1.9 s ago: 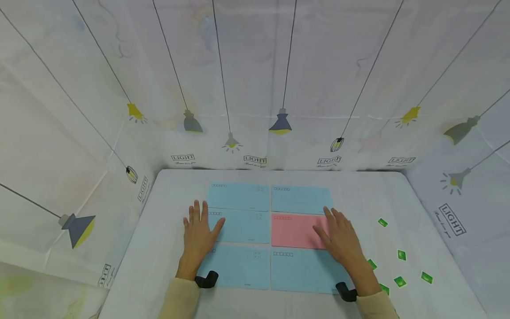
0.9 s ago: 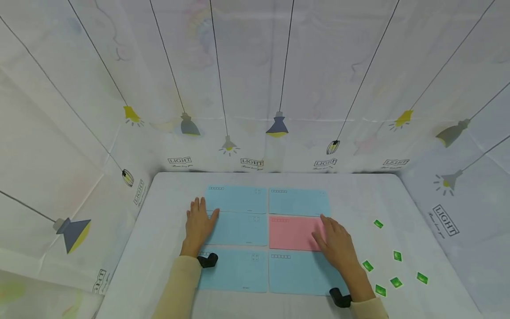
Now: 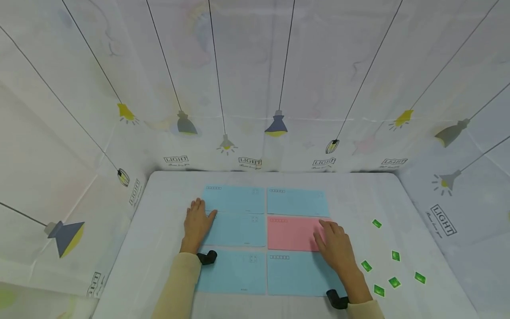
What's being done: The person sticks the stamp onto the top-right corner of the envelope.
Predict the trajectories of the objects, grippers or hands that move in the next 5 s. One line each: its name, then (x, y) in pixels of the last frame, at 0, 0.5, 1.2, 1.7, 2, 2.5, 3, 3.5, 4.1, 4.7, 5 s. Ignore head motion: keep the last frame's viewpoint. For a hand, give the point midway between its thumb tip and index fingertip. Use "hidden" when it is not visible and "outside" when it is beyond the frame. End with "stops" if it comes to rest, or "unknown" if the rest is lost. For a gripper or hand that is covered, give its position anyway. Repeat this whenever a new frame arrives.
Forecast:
green postage stamp: (379, 291) (379, 291) (379, 291) (379, 291) (379, 291) (379, 291) (379, 291) (380, 287) (378, 286) (372, 278) (360, 259)
right hand: (322, 226) (320, 228) (321, 231) (335, 233) (351, 238) (377, 255) (395, 276) (386, 285) (383, 285) (377, 268) (368, 254)

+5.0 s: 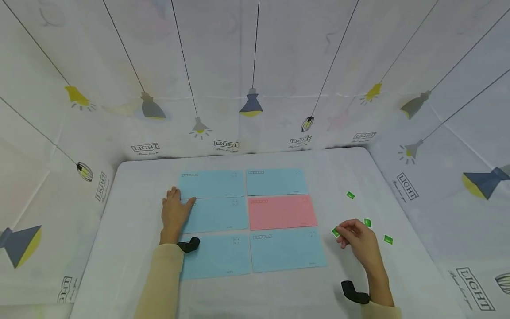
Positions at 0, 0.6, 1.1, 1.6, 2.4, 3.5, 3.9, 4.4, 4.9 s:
green postage stamp: (336, 232) (315, 215) (310, 212) (307, 209) (296, 212) (268, 185) (262, 181) (256, 178) (241, 169)
right hand: (343, 226) (320, 209) (317, 208) (313, 205) (303, 212) (275, 185) (269, 178) (262, 175) (248, 166)

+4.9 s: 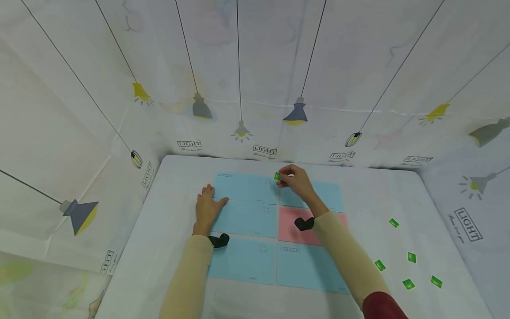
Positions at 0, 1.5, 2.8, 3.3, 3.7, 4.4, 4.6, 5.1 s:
green postage stamp: (277, 176) (262, 180) stops
right hand: (285, 174) (269, 177) (268, 180) (269, 177) (277, 173) (304, 176) (312, 178) (328, 187)

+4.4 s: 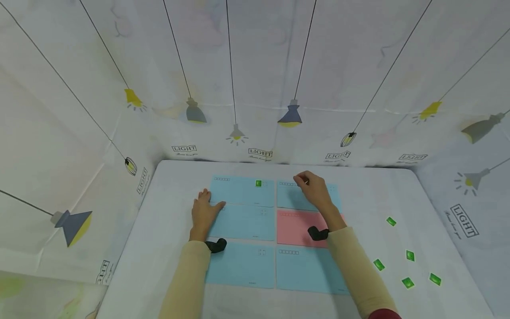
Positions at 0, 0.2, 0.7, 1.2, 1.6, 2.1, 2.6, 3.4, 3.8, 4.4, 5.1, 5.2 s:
right hand: (300, 178) (308, 179) (325, 188) (350, 192) (371, 194) (396, 197) (407, 204) (398, 213) (395, 215) stops

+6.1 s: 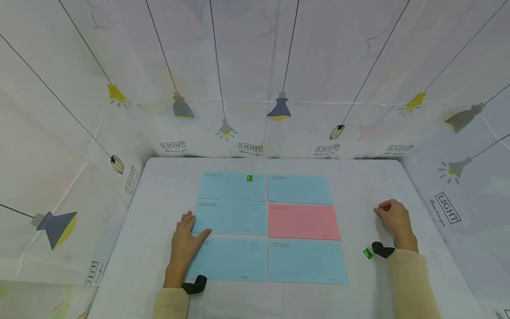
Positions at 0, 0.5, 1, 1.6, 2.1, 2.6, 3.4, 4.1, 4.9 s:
green postage stamp: hidden (380, 212) (378, 209) (373, 202) (370, 204) (365, 206) (350, 197) (316, 192) (283, 191)
right hand: (382, 208) (382, 207) (385, 204) (381, 200) (378, 201) (373, 203) (357, 194) (323, 189) (290, 189)

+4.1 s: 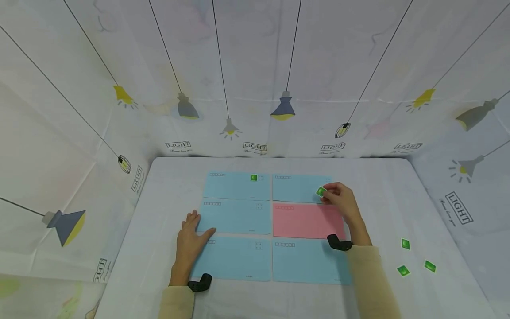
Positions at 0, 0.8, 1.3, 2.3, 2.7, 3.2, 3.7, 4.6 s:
green postage stamp: (321, 191) (287, 191) (268, 196) (253, 205) stops
right hand: (328, 189) (294, 188) (276, 193) (261, 201) stops

